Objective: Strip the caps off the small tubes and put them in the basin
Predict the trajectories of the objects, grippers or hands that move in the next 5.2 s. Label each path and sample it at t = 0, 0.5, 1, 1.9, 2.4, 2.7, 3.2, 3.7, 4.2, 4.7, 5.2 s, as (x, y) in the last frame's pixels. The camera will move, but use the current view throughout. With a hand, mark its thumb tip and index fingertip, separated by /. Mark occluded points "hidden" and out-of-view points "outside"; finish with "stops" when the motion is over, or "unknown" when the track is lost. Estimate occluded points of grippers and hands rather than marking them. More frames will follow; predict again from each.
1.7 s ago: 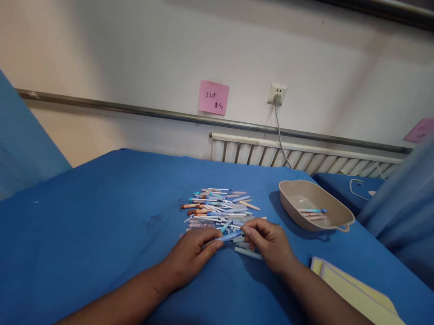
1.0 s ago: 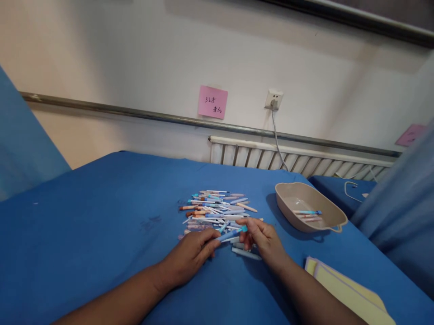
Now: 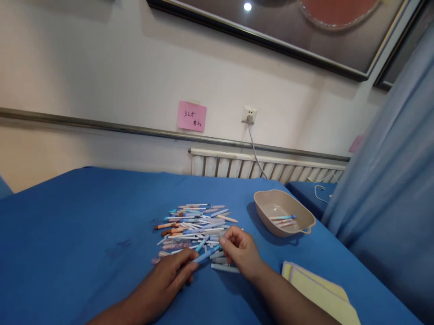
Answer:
blue pen with teal cap: (206, 255) (210, 254) (204, 244) (285, 189) (280, 205) (281, 209) (284, 219) stops
thin white pen refill: hidden hidden hidden hidden hidden hidden hidden (203, 265) (203, 265) (203, 260) (207, 257)
left hand: (200, 264)/(197, 274) (202, 265)/(199, 275) (202, 253)/(202, 262) (283, 196)/(281, 196) (278, 204)/(275, 200) unknown
right hand: (219, 238)/(225, 247) (227, 234)/(219, 249) (226, 230)/(216, 247) unknown

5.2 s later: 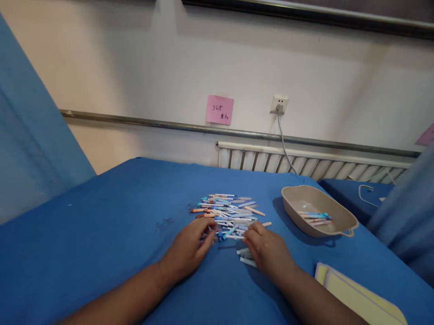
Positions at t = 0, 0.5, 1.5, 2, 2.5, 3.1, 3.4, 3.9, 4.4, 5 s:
thin white pen refill: (237, 237) (257, 221) (257, 217) (262, 214) (258, 216) stops
pale blue pen barrel: (248, 262) (248, 262) (261, 264) (255, 266) (251, 270) (239, 246) (237, 243) (235, 240) (234, 246) (234, 246)
left hand: (214, 234)/(219, 229) (209, 236)/(206, 243) (244, 267)/(253, 265) (240, 276)/(242, 276) (238, 276)/(241, 278) (230, 249)/(234, 250) (229, 245)/(233, 246) (230, 249)/(236, 246) (224, 237)/(228, 232) (231, 224)/(229, 227)
right hand: (247, 240)/(243, 243) (255, 223)/(253, 233) (255, 219)/(253, 227) (260, 216)/(256, 222) (255, 219)/(255, 229) (253, 220)/(253, 230) stops

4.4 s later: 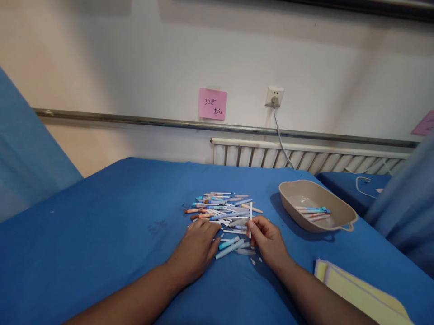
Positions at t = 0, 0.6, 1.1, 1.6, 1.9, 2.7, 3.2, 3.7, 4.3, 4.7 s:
thin white pen refill: (251, 220) (251, 219) (255, 215) (258, 214) (255, 223) (256, 222) (254, 224) (250, 230) (260, 221) (264, 216)
left hand: (219, 240)/(223, 233) (227, 225)/(226, 228) (229, 228)/(227, 229) (226, 225)/(226, 229) (235, 241)/(233, 241) (235, 245)/(235, 245) (235, 246)/(235, 246) (234, 244)/(230, 242) (230, 237)/(228, 236) (232, 257)/(233, 253)
right hand: (248, 222)/(249, 232) (248, 220)/(249, 231) (253, 214)/(251, 223) (255, 215)/(252, 222) (250, 225)/(247, 230) (252, 224)/(249, 229) (249, 226)/(247, 230) (243, 232)/(240, 237) (253, 223)/(249, 227) (258, 216)/(254, 220)

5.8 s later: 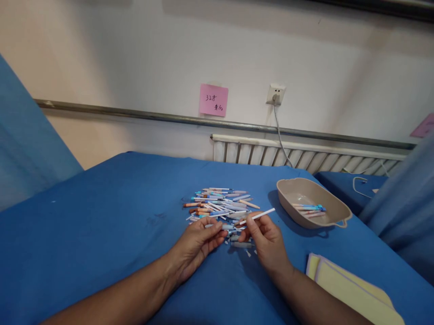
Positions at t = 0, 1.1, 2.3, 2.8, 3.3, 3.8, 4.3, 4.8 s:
thin white pen refill: (258, 217) (245, 224) (236, 227) (233, 223) stops
pale blue pen barrel: (220, 227) (225, 249) (225, 249) (222, 246) stops
left hand: (225, 225)/(218, 225) (232, 240)/(234, 250) (231, 242)/(234, 246) (229, 239)/(229, 241) (227, 236)/(227, 236) stops
right hand: (248, 219)/(245, 223) (243, 226)/(237, 221) (261, 209)/(263, 218) (252, 239)/(250, 240) (259, 227)/(258, 231) (264, 231)/(263, 230) (257, 227)/(256, 223) (259, 227)/(256, 225)

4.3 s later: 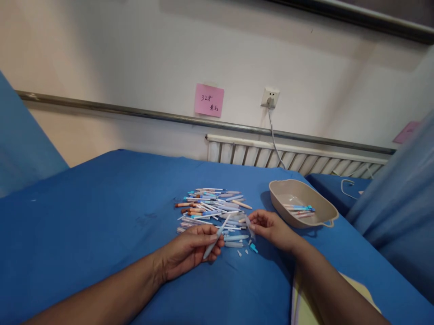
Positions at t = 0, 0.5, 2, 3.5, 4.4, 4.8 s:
thin white pen refill: (224, 223) (225, 223) (173, 207) (177, 204) (184, 216) (211, 235)
pale blue pen barrel: (212, 245) (213, 245) (162, 234) (169, 227) (170, 237) (197, 245)
blue upper pen tube: hidden hidden hidden hidden (214, 219) (221, 229)
pink patterned pen tube: hidden hidden (178, 259) (201, 254) (210, 253) (210, 253)
left hand: (220, 236)/(220, 239) (220, 236)/(220, 239) (169, 224)/(173, 221) (174, 219)/(179, 215) (180, 226)/(181, 229) (200, 250)/(197, 253)
right hand: (248, 227)/(248, 224) (250, 228)/(248, 225) (189, 257)/(187, 260) (208, 258)/(204, 257) (209, 222)/(209, 223) (226, 224)/(227, 229)

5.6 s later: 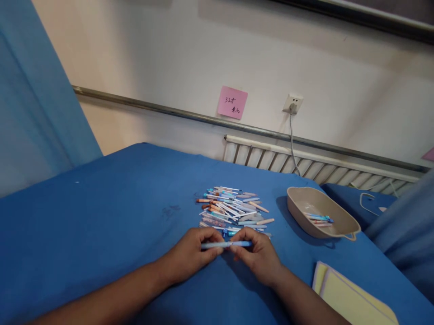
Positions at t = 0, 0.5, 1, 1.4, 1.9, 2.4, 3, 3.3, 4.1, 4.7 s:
pale blue pen barrel: (213, 246) (223, 242) (213, 243) (221, 242) (223, 241) (220, 236) (221, 229) (223, 233) (208, 235) (207, 235)
blue upper pen tube: (238, 244) (240, 242) (239, 243) (239, 241) (239, 236) (229, 226) (231, 217) (236, 222) (221, 211) (222, 210)
left hand: (226, 251)/(224, 251) (224, 238)/(220, 237) (224, 243)/(219, 246) (224, 243)/(219, 242) (224, 247)/(220, 246) (227, 246)/(225, 246) (225, 233)/(225, 241) (225, 235)/(224, 240) (215, 228)/(219, 224) (215, 227)/(218, 225)
right hand: (229, 246)/(232, 246) (232, 245)/(232, 244) (231, 246)/(231, 245) (231, 245)/(231, 244) (230, 244)/(232, 236) (257, 225)/(257, 226) (277, 238)/(276, 239) (271, 245)/(272, 242) (276, 242)/(271, 242) (277, 226)/(274, 224)

